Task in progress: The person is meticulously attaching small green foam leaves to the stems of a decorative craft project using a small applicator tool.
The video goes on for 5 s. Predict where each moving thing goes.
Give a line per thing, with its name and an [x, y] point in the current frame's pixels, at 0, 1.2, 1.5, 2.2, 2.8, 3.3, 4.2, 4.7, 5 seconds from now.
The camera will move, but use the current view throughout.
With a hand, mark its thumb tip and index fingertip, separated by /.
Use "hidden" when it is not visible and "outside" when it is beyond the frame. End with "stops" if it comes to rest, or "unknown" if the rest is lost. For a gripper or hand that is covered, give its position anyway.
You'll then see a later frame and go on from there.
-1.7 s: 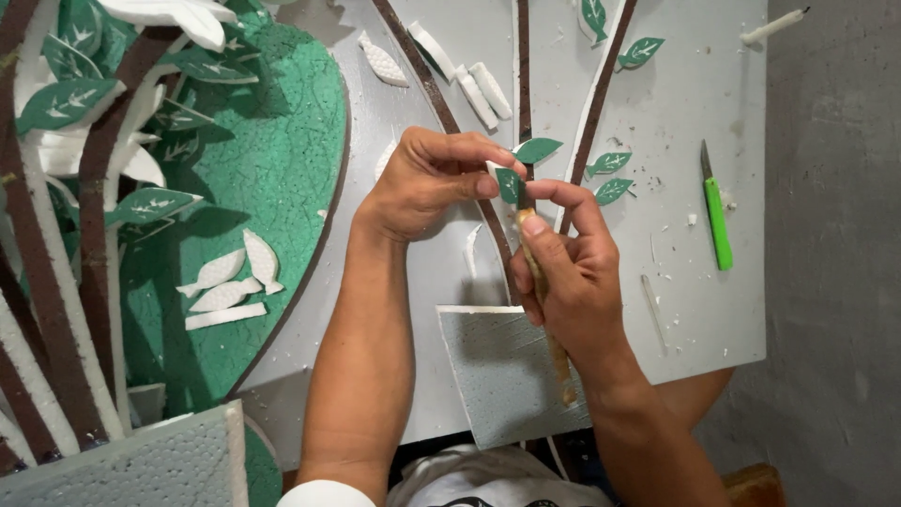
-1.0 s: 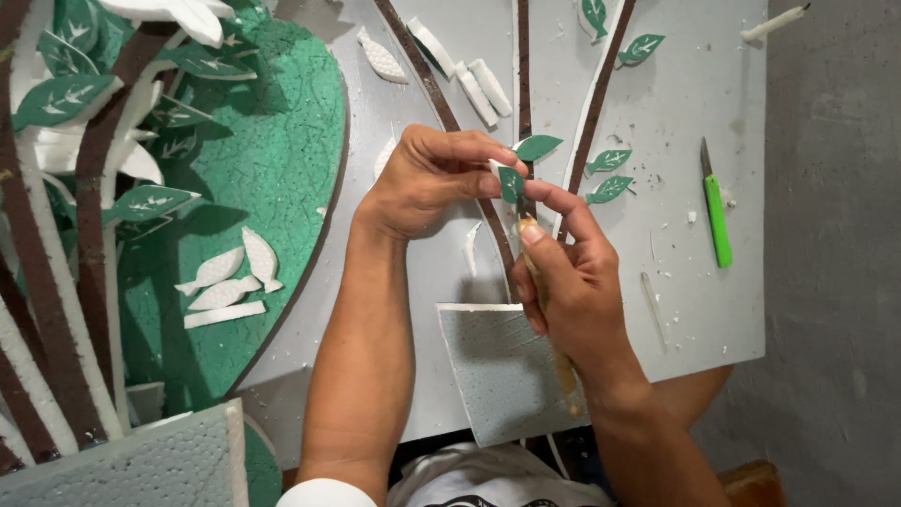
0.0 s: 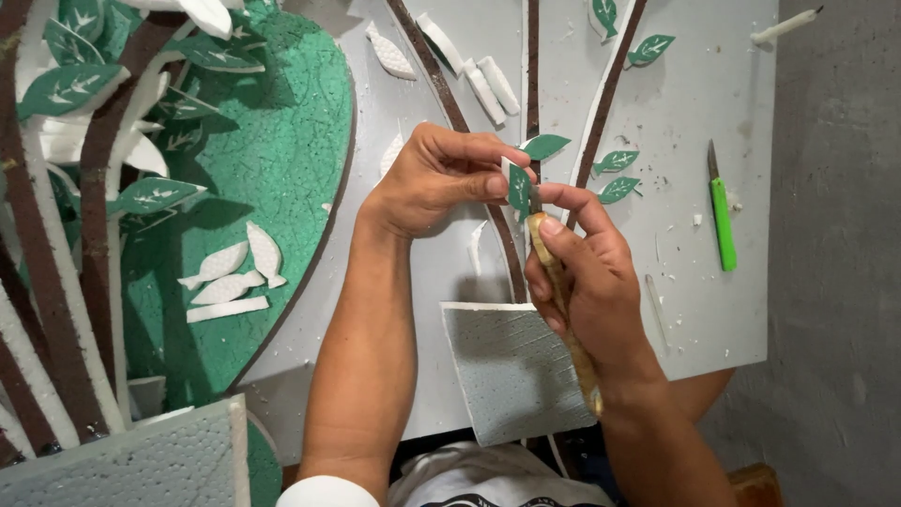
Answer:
wooden-handled craft tool: [562, 301] [560, 318] [568, 315] [558, 310] [514, 275] [547, 255] [535, 246] [541, 251] [542, 252]
green foam leaf with white veins: [518, 190] [519, 192] [522, 189] [519, 188] [515, 172] [517, 175] [518, 182] stops
left hand: [511, 187]/[523, 155] [513, 192]/[524, 160] [515, 189]/[528, 156] [511, 191]/[523, 159] [504, 166]/[520, 136] [505, 167]/[524, 141] [508, 174]/[528, 147] stops
right hand: [550, 221]/[534, 187] [540, 234]/[530, 192] [557, 230]/[537, 185] [540, 228]/[532, 185] [511, 278]/[480, 261] [531, 238]/[528, 204] [530, 231]/[522, 203] [534, 236]/[524, 213] [537, 240]/[523, 214]

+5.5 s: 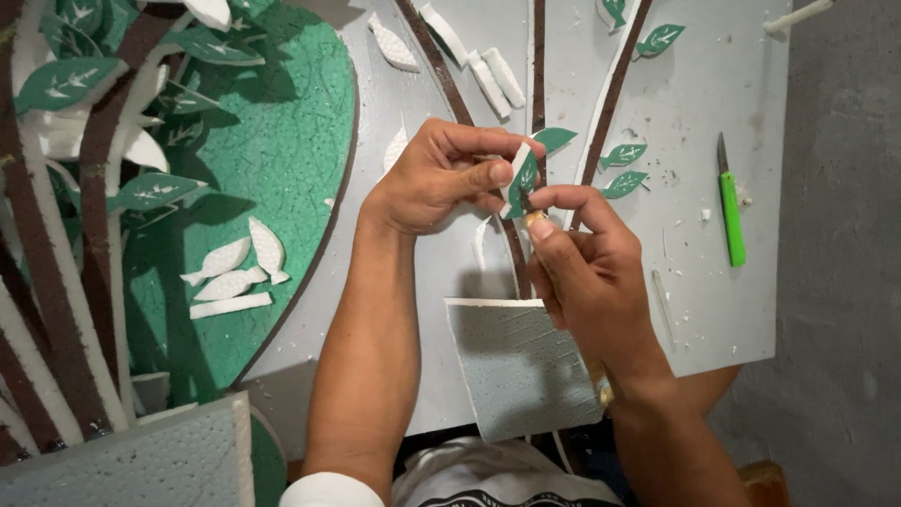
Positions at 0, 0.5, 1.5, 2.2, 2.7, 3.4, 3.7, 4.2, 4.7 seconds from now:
wooden-handled craft tool: [563, 293] [563, 295] [577, 309] [575, 298] [575, 305] [572, 298] [569, 299] [569, 302] [588, 315]

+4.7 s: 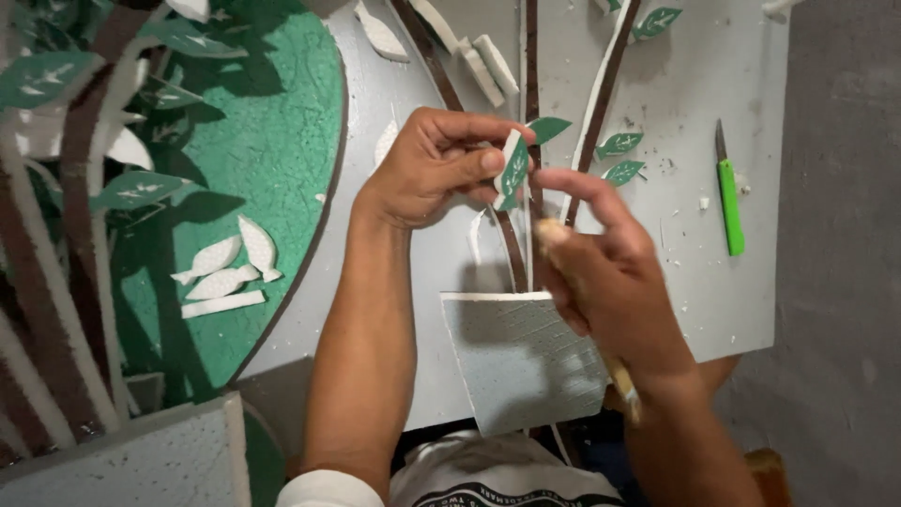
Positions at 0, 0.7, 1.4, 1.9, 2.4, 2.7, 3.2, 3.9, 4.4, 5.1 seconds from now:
wooden-handled craft tool: [584, 310] [543, 270] [654, 37] outside [633, 125] [590, 140] [629, 136] [636, 148] [744, 238] [508, 81]
green foam leaf with white veins: [512, 170] [515, 164] outside outside stops
green foam leaf with white back: [548, 130] [548, 130] [548, 130] [548, 130] [548, 130] [548, 130] [566, 131] [504, 179] [469, 154] [463, 142]
left hand: [503, 163]/[528, 135] [502, 157]/[525, 129] [488, 152]/[522, 66] [489, 155]/[529, 82] [473, 147]/[526, 95] [471, 143]/[524, 111] [475, 135]/[506, 144] [485, 174]/[490, 138] [447, 161]/[461, 108] [445, 145]/[462, 86]
right hand: [549, 227]/[531, 184] [503, 277]/[533, 265] outside outside [597, 143]/[603, 78] [555, 150]/[557, 105] [583, 152]/[593, 103] [578, 159]/[589, 110] [729, 195]/[722, 146] [473, 97]/[486, 43]

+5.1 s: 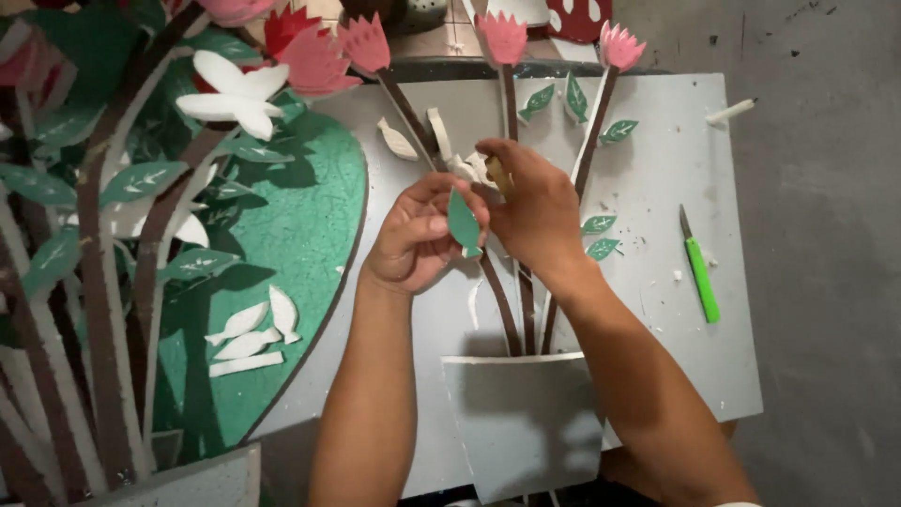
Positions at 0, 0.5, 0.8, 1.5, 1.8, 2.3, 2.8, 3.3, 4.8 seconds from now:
wooden-handled craft tool: [500, 175] [502, 176] [572, 282] [546, 210] [498, 183] [450, 227] [627, 308] [414, 141] [574, 261]
green foam leaf with white back: [463, 223] [456, 213] [460, 211] [432, 208] [385, 252] [342, 298] [509, 340] [422, 275] [447, 229]
green foam leaf with white back: [397, 141] [397, 141] [397, 141] [397, 141] [397, 141] [397, 141] [397, 141] [398, 145] [510, 231]
left hand: [449, 224]/[463, 180] [439, 219]/[453, 178] [444, 217]/[460, 179] [416, 218]/[431, 174] [366, 255]/[386, 212] [335, 268]/[333, 265] [492, 343]/[528, 317] [404, 277]/[438, 248] [435, 224]/[454, 191]
right hand: [472, 186]/[481, 147] [480, 181]/[485, 150] [570, 233]/[545, 184] [513, 203]/[517, 158] [482, 200]/[477, 153] [440, 246]/[425, 197] [600, 265]/[609, 227] [408, 165]/[387, 121] [526, 238]/[535, 186]

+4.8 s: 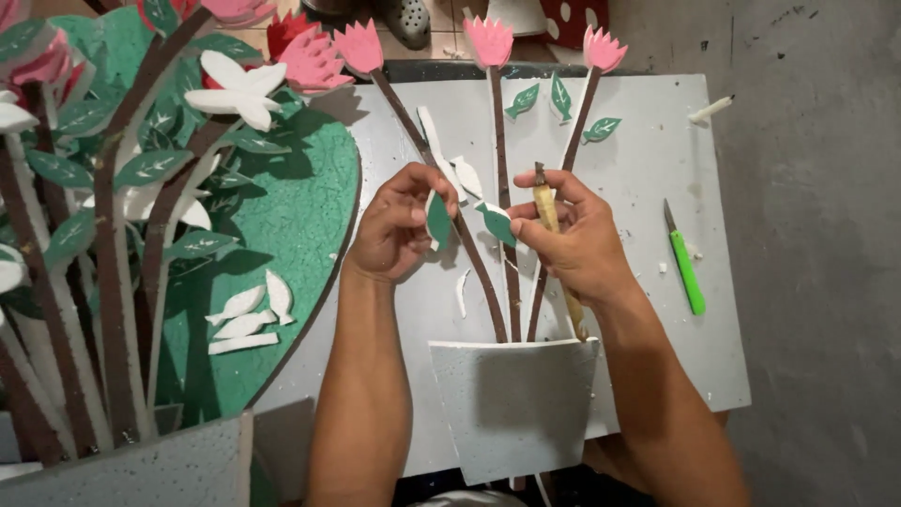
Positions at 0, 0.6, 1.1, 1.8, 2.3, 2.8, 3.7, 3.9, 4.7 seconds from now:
wooden-handled craft tool: [558, 251] [502, 199] [526, 281] [498, 274] [496, 272] [500, 274] [503, 289] [506, 293] [512, 302]
green foam leaf with white back: [438, 221] [430, 286] stops
green foam leaf with white back: [497, 223] [456, 215] [468, 191] [474, 203] [470, 201] [472, 203] [476, 207] stops
left hand: [426, 216]/[444, 184] [445, 206]/[456, 206] [467, 217]/[470, 155] [467, 216]/[477, 180] stops
right hand: [512, 228]/[520, 179] [471, 216]/[457, 169] [518, 232]/[500, 190] [493, 239]/[488, 208] [491, 235]/[486, 206] [495, 232]/[488, 205] [492, 246]/[491, 206] [491, 250]/[490, 206] [502, 247]/[501, 199]

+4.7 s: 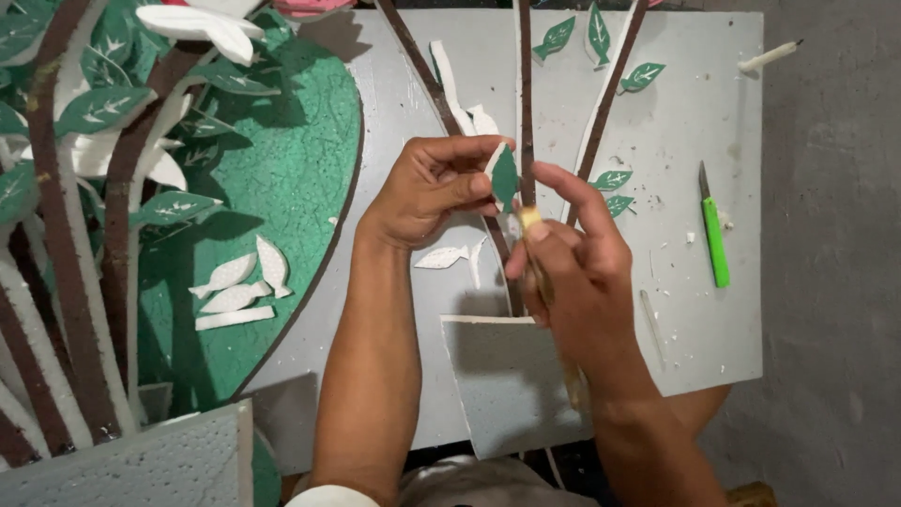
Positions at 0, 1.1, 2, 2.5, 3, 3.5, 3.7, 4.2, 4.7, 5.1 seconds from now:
wooden-handled craft tool: [548, 289] [547, 296] [563, 256] [558, 256] [557, 264] [559, 271] [560, 274] [564, 284] [565, 291] [555, 271]
right hand: [542, 225]/[538, 165] [527, 228]/[520, 167] [546, 197]/[542, 184] [531, 199]/[529, 186] [525, 202]/[529, 196] [525, 210]/[531, 206] [525, 213]/[530, 209] [527, 222]/[532, 223] [526, 227]/[529, 231] [535, 224]/[534, 204]

